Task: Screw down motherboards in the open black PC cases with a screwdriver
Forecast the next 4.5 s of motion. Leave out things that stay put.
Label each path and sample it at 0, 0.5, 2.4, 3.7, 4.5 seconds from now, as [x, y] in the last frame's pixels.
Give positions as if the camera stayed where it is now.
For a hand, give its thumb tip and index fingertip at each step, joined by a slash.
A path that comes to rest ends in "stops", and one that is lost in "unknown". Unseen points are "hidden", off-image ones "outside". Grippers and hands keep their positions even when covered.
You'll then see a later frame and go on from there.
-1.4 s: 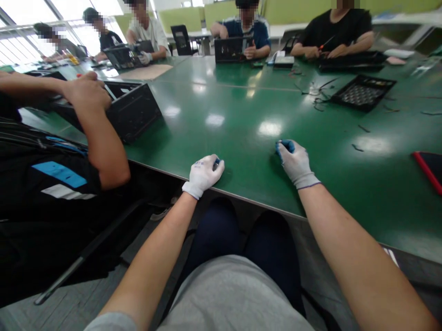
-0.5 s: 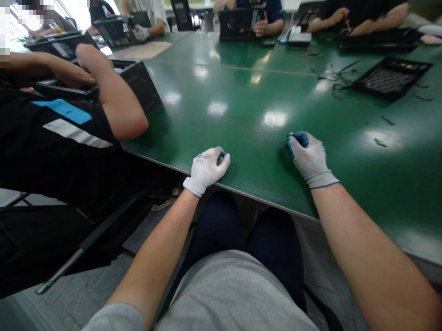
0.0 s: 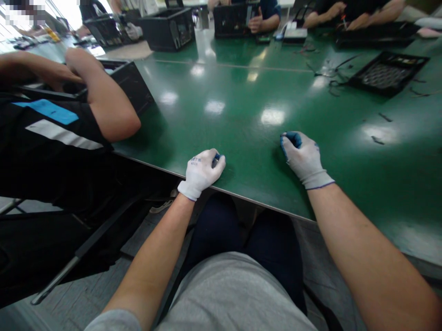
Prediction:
right hand: [284, 137]/[282, 139] [283, 138]/[281, 138] [275, 148]/[274, 143] [282, 143]/[282, 141] [284, 144]/[285, 139]

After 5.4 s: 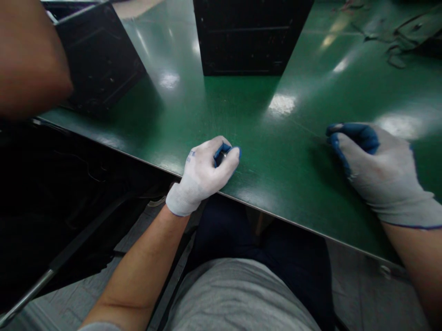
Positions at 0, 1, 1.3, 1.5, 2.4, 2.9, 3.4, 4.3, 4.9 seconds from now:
open black PC case: [249, 35] [249, 35] [249, 35] [249, 35] [260, 34] [309, 59] [375, 142] [420, 160] [420, 160]
black CPU cooler fan: outside outside outside outside outside outside outside [262, 131] [328, 104]
left hand: [237, 149]/[230, 160] [234, 143]/[232, 153] [236, 84]/[235, 91] [236, 28]/[238, 28] [260, 19]/[260, 16] [333, 127]/[353, 93] unknown
right hand: [335, 136]/[334, 129] [336, 134]/[330, 130] [338, 134]/[328, 132] [337, 134]/[326, 132] [359, 125]/[348, 120] [428, 138]/[398, 127] unknown

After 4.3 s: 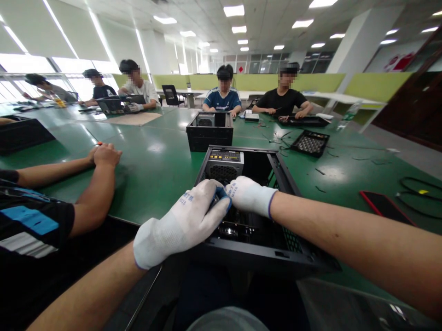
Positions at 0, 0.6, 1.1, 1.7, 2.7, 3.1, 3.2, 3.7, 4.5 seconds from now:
black CPU cooler fan: [222, 195] [249, 181] [249, 183] [251, 183] [265, 178] stops
left hand: [223, 203]/[224, 199] [222, 203]/[228, 179] [226, 211]/[225, 187] [224, 212]/[229, 194] [223, 200]/[228, 193] [225, 199]/[227, 193] [224, 199]/[227, 193] [224, 201]/[226, 193] [223, 204]/[226, 195]
right hand: [231, 200]/[231, 201] [254, 185]/[255, 185] [250, 184]/[250, 180] [243, 175]/[248, 174] [257, 155]/[258, 167] stops

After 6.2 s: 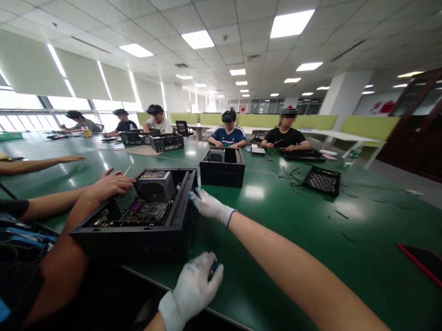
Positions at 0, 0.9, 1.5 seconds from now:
open black PC case: [222, 166] [220, 167] [237, 200]
left hand: [219, 263]/[218, 263] [209, 258]/[209, 264] [208, 256]/[208, 258]

